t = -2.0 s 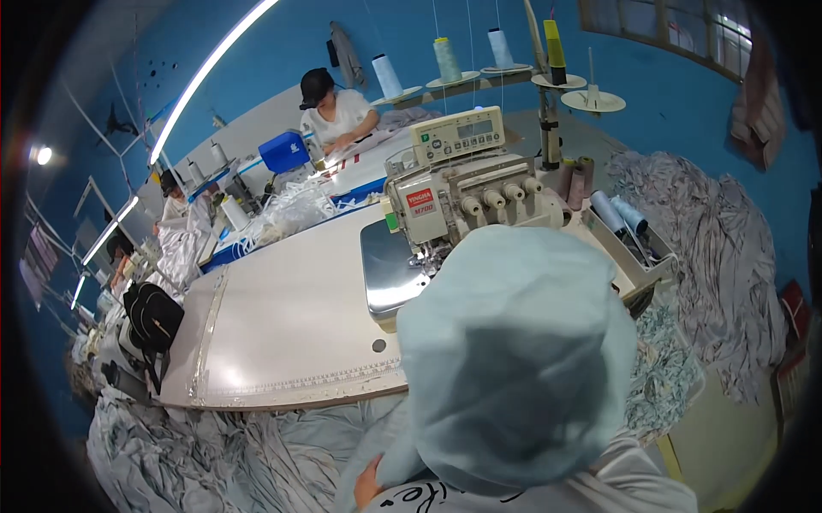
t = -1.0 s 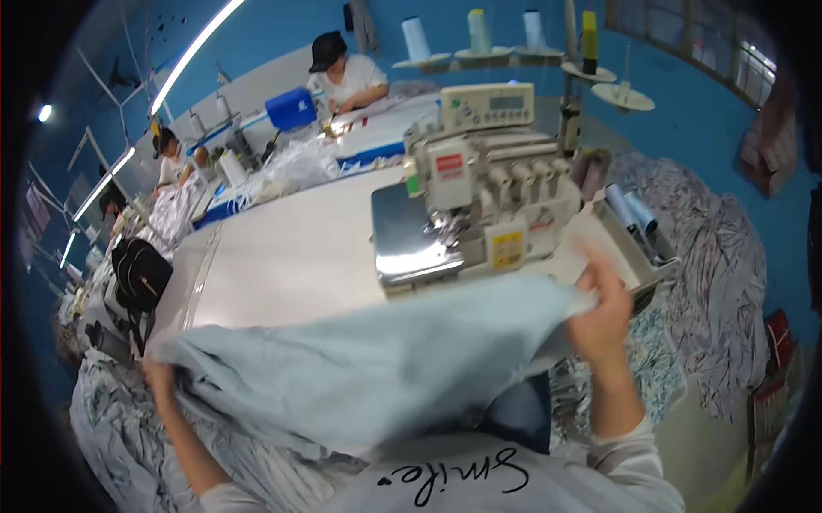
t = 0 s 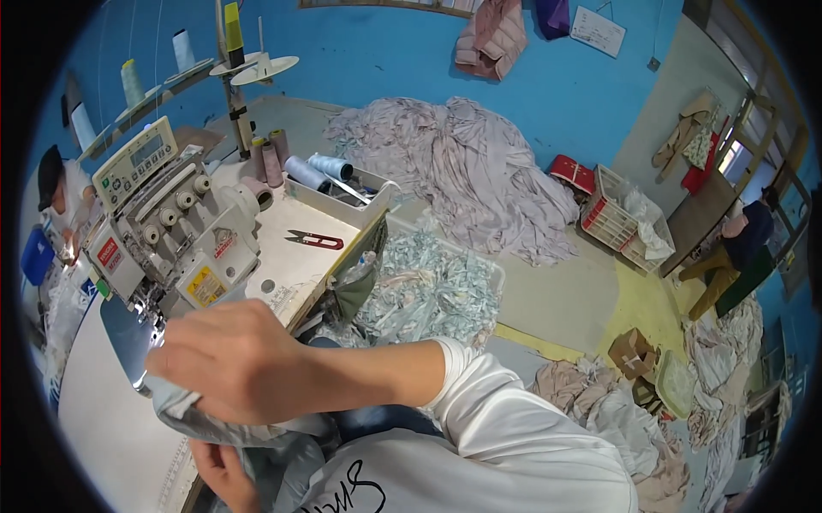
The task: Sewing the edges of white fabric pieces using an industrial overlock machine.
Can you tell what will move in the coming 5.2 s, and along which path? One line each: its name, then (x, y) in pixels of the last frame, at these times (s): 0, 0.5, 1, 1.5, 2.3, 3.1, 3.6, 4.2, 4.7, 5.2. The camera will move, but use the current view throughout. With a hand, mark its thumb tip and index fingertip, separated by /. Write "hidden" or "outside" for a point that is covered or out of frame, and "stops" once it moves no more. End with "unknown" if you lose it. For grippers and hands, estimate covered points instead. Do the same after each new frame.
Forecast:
large pale blue and white fabric piece: (267, 455) (259, 425) (257, 374) outside (110, 435) (123, 419) (156, 437) (148, 432) (145, 425) (145, 424)
left hand: (239, 443)/(216, 421) (214, 449)/(198, 434) (136, 481)/(135, 484) unknown
right hand: (196, 385)/(188, 372) (229, 385)/(232, 369) (288, 250)/(288, 239) (287, 398)/(283, 387) (180, 367)/(165, 355) (180, 338)/(183, 333) (178, 313)/(184, 314) (224, 366)/(204, 353) (214, 359)/(210, 329) (197, 358)/(202, 363)

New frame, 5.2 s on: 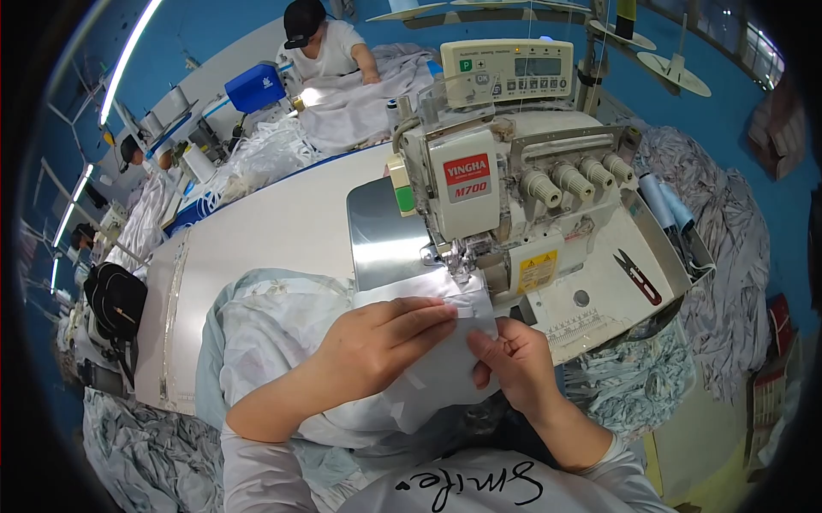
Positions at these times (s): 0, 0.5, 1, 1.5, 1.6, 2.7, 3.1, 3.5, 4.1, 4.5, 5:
large pale blue and white fabric piece: (340, 366) (359, 356) (364, 356) (368, 363) (370, 358) (328, 340) (355, 338) (353, 348) (336, 321) (318, 300) (359, 310)
left hand: (416, 347)/(448, 325) (379, 270)/(411, 246) (293, 427)/(282, 419) (234, 425)/(216, 418) (252, 424)/(237, 427) (117, 252)/(115, 246) (290, 414)/(276, 396) (206, 380)/(204, 389) (118, 267)/(114, 256) (94, 136)/(102, 120) (321, 384)/(301, 343)

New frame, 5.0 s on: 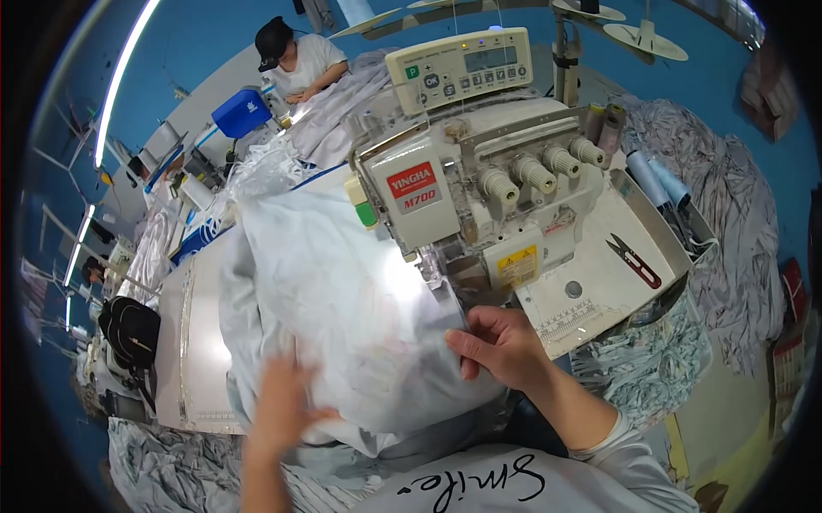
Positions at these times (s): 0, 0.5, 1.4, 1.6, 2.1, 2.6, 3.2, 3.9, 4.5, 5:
large pale blue and white fabric piece: (344, 321) (329, 340) (325, 346) (314, 338) (290, 318) (268, 303) (334, 308) (328, 324) (335, 327) (346, 323)
left hand: (321, 392)/(299, 355) (186, 345)/(186, 349) (157, 308)/(151, 299) (146, 272)/(139, 262) (116, 181)/(113, 173) (85, 126)/(69, 126) (246, 270)/(227, 245) (253, 312)/(255, 302) (263, 308)/(264, 299) (268, 310)/(269, 301)
right hand: (451, 334)/(465, 349) (452, 337)/(464, 347) (454, 339)/(469, 346) (454, 340)/(464, 345) (452, 340)/(465, 345) (450, 341)/(468, 350) (457, 335)/(466, 345) (454, 342)/(462, 345) (432, 438)/(404, 420) (493, 440)/(493, 436)

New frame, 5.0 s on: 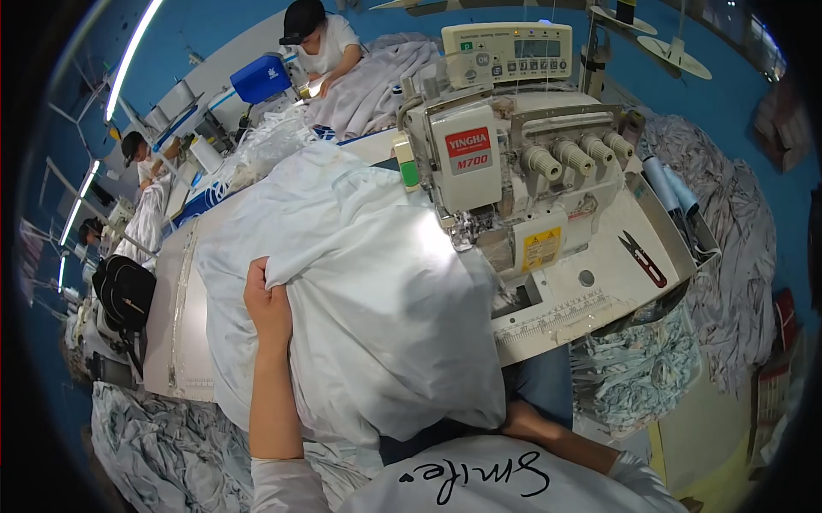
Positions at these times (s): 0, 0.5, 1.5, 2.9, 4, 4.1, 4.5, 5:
large pale blue and white fabric piece: (353, 295) (364, 305) (350, 307) (349, 292) (317, 324) (316, 326) (332, 311) (338, 311)
left hand: (276, 275)/(278, 266) (281, 271)/(281, 260) (310, 350)/(298, 337) (279, 239)/(266, 214) (339, 271)/(344, 268) (335, 276)/(340, 264) (350, 389)/(333, 367) (264, 307)/(267, 296)
right hand: (488, 426)/(488, 422) (483, 393)/(483, 378) (491, 304)/(492, 296) (478, 304)/(481, 306) (486, 305)/(479, 311) (488, 304)/(480, 312) (484, 299)/(476, 311) (477, 305)/(479, 311)

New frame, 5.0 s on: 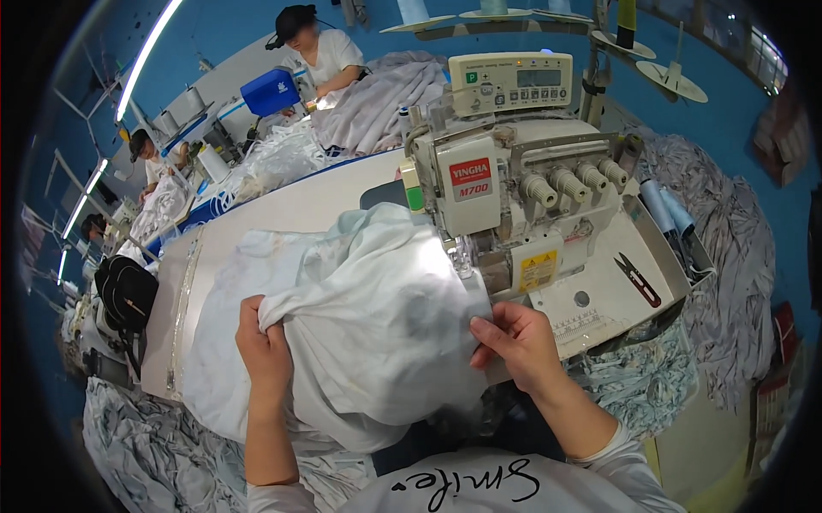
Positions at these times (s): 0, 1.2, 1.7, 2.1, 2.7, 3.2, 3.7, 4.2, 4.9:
large pale blue and white fabric piece: (344, 323) (347, 288) (326, 264) (318, 251) (331, 273) (317, 281) (339, 263) (331, 254) (297, 294)
left hand: (271, 315)/(274, 304) (239, 137)/(236, 126) (213, 60)/(210, 54) (190, 48)/(189, 40) (304, 185)/(291, 157) (454, 335)/(474, 323) (441, 335)/(455, 323) (430, 318)/(443, 308) (404, 287)/(401, 278)
right hand: (478, 322)/(480, 329) (478, 325)/(483, 332) (478, 327)/(487, 332) (477, 326)/(485, 334) (492, 319)/(487, 328) (491, 321)/(487, 328) (478, 336)/(491, 306) (470, 327)/(473, 299) (453, 418)/(467, 408)

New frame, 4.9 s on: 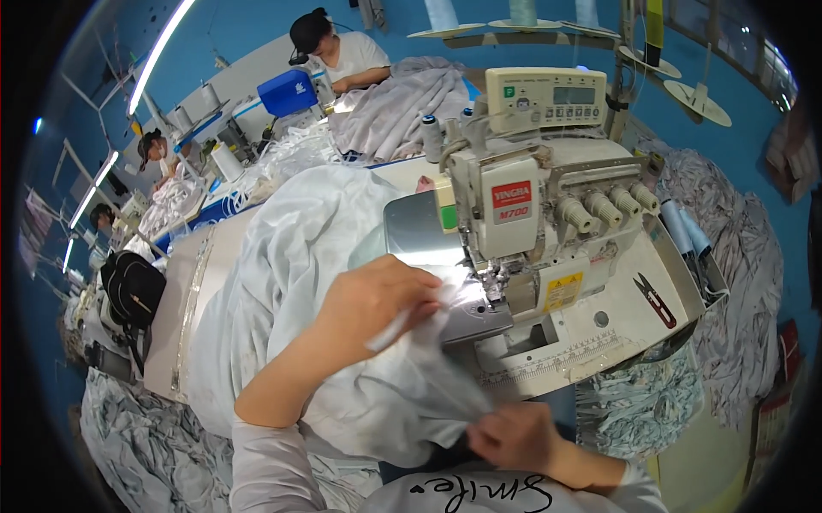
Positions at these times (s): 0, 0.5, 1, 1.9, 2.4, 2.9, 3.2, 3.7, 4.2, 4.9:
large pale blue and white fabric piece: (315, 308) (326, 313) (353, 319) (356, 318) (369, 329) (357, 338) (277, 435) (298, 406) (310, 418) (288, 465)
left hand: (429, 306)/(427, 296) (427, 326)/(428, 317) (461, 343)/(488, 320) (438, 295)/(459, 280) (425, 236)/(438, 223) (345, 395)/(335, 387) (379, 472)/(361, 471) (338, 460)/(324, 449) (251, 489)/(239, 494) outside
right hand: (469, 436)/(484, 427) (477, 443)/(497, 438) (499, 373)/(494, 369) (503, 355)/(507, 366) (512, 364)/(508, 371) (399, 484)/(393, 474) (308, 416)/(278, 445) (268, 386)/(217, 406) (339, 271)/(252, 301) (451, 184)/(401, 163)

